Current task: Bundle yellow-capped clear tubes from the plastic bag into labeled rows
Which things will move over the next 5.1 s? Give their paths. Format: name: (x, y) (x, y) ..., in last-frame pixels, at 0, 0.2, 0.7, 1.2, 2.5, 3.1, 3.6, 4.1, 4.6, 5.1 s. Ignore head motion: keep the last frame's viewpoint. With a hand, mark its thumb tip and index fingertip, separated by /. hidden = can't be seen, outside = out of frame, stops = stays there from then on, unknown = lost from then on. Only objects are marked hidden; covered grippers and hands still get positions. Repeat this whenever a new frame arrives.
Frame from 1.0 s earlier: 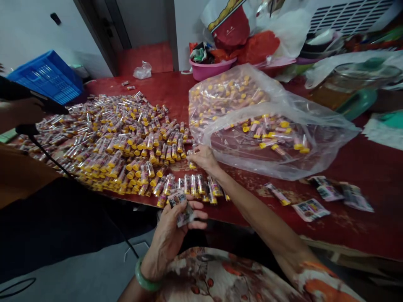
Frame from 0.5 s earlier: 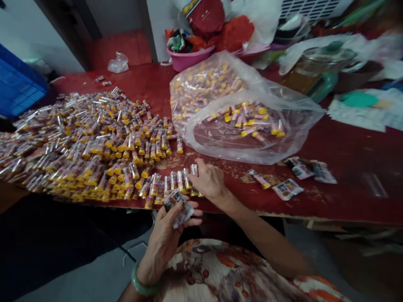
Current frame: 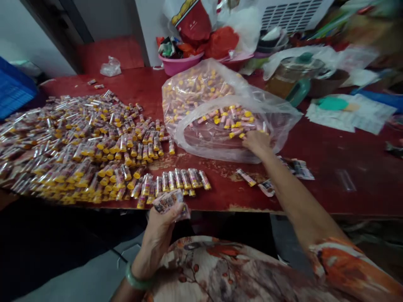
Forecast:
stack of printed label sleeves: (170, 204) (176, 199) (170, 196) (157, 197) (161, 203) (168, 209) (168, 210) (166, 210) (163, 210) (163, 210)
yellow-capped clear tube: hidden (255, 138) (201, 205) (206, 202) (182, 207) (187, 210) (188, 210) (187, 210) (183, 209) (182, 208)
left hand: (185, 203)/(179, 198) (188, 200)/(180, 192) (188, 197)/(179, 187) (169, 193)/(158, 181) (175, 202)/(173, 193) (188, 213)/(182, 197) (189, 213)/(185, 202) (185, 211)/(185, 204) (183, 210)/(182, 205) (184, 210)/(181, 203)

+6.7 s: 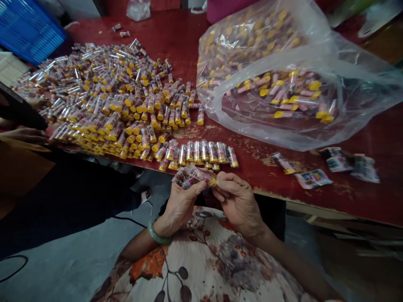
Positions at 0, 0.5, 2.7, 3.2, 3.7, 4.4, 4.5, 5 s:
stack of printed label sleeves: (186, 177) (165, 155) (191, 159) (204, 162) (204, 161) (211, 167) stops
yellow-capped clear tube: (207, 177) (176, 151) hidden hidden hidden hidden hidden hidden
yellow-capped clear tube: hidden hidden hidden (246, 186) (262, 187) (255, 185) (250, 185) (240, 182)
left hand: (208, 182)/(204, 171) (181, 158)/(178, 164) (211, 156)/(204, 152) (227, 165)/(217, 157) (229, 161)/(214, 150) (232, 162)/(221, 159) (231, 164)/(222, 161) (237, 170)/(226, 166)

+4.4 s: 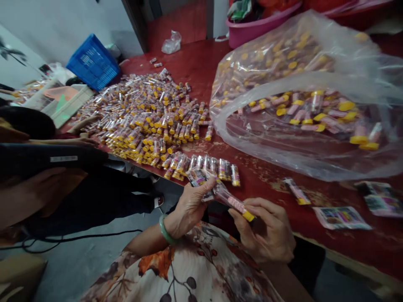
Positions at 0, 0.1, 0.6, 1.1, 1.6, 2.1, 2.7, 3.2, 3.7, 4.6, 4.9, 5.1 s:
stack of printed label sleeves: (199, 180) (197, 178) (198, 178) (211, 186) (209, 185) (211, 189) (210, 189) (209, 188) (210, 190) (207, 189) (206, 192) (212, 198)
yellow-capped clear tube: (235, 203) (232, 201) (226, 198) (229, 193) (229, 191) (231, 194) (231, 195) (229, 192) (231, 195) (228, 192) (225, 196) (229, 205)
left hand: (216, 178)/(212, 174) (215, 179)/(213, 176) (219, 185)/(214, 181) (234, 202)/(228, 190) (232, 201)/(227, 190) (234, 207)/(229, 193) (234, 207)/(229, 196) (235, 208)/(230, 202) (233, 207)/(229, 203) (228, 203)/(227, 199) (227, 208)/(225, 202) (230, 216)/(229, 206)
right hand: (233, 207)/(242, 205) (230, 208)/(239, 206) (222, 209)/(229, 208) (236, 208)/(242, 200) (238, 208)/(239, 198) (244, 212)/(241, 203) (243, 213)/(241, 210) (244, 213)/(241, 210) (240, 215)/(239, 213) (241, 212)/(238, 208) (238, 209)/(238, 204) (228, 203)/(233, 193)

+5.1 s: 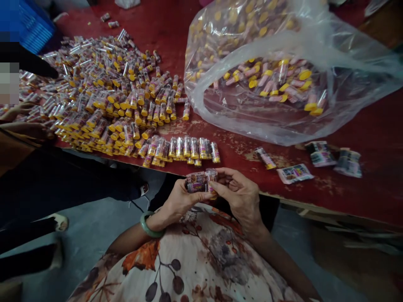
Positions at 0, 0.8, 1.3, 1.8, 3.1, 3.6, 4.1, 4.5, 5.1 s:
stack of printed label sleeves: (196, 181) (186, 169) (196, 163) (207, 161) (197, 163) (203, 172) (208, 169) (213, 174) (214, 176)
yellow-capped clear tube: (212, 184) (212, 146) stops
yellow-capped clear tube: hidden hidden (274, 104) (245, 165) (233, 177) (235, 175) (251, 188) (248, 181) (247, 179)
left hand: (215, 195)/(213, 186) (192, 163)/(199, 169) (208, 160)/(206, 161) (225, 160)/(221, 157) (213, 162)/(207, 162) (219, 165)/(215, 167) (228, 172)/(222, 171) (235, 179)/(229, 177) (237, 183)/(235, 183)
right hand: (212, 183)/(215, 172) (257, 104)/(255, 105) (268, 105)/(268, 106) (223, 168)/(231, 162) (230, 189)/(231, 176) (230, 190)/(236, 178) (230, 199)/(239, 180) (241, 198)/(247, 190) (243, 196)/(248, 191)

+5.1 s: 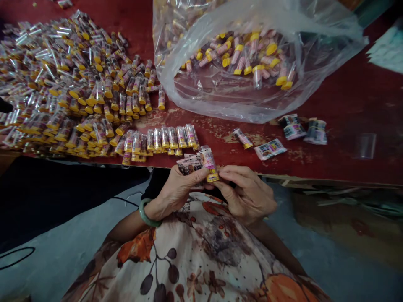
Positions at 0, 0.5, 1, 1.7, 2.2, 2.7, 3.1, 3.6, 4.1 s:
yellow-capped clear tube: (209, 164) (208, 167) (209, 169) (209, 176) (208, 170) (200, 134) stops
yellow-capped clear tube with label: (243, 138) (243, 138) (243, 138) (243, 138) (243, 138) (243, 138) (240, 137) (213, 164) (213, 167)
left hand: (209, 169)/(209, 169) (209, 170)/(208, 172) (210, 173)/(211, 171) (212, 178)/(212, 176) (212, 180)/(208, 172) (195, 163)/(196, 169) (200, 159)/(201, 165) (209, 163)/(209, 163) (210, 168)/(211, 165)
right hand: (217, 181)/(219, 176) (224, 185)/(221, 180) (230, 172)/(228, 158) (215, 168)/(210, 156) (206, 168)/(211, 153) (206, 128)/(208, 123) (239, 141)/(238, 138) (220, 163)/(220, 151) (222, 166)/(221, 160)

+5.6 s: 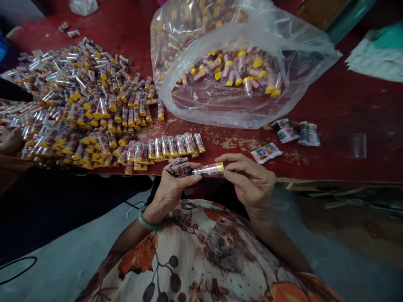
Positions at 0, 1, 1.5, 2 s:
stack of printed label sleeves: (179, 169) (173, 173) (171, 175) (170, 186)
yellow-capped clear tube with label: (209, 169) (204, 172) (209, 155) (117, 91)
left hand: (202, 177)/(196, 166) (197, 175)/(192, 165) (180, 164)/(186, 166) (173, 179)/(183, 180)
right hand: (224, 171)/(224, 173) (216, 176)/(214, 168) (214, 161)/(215, 153) (117, 90)/(127, 92)

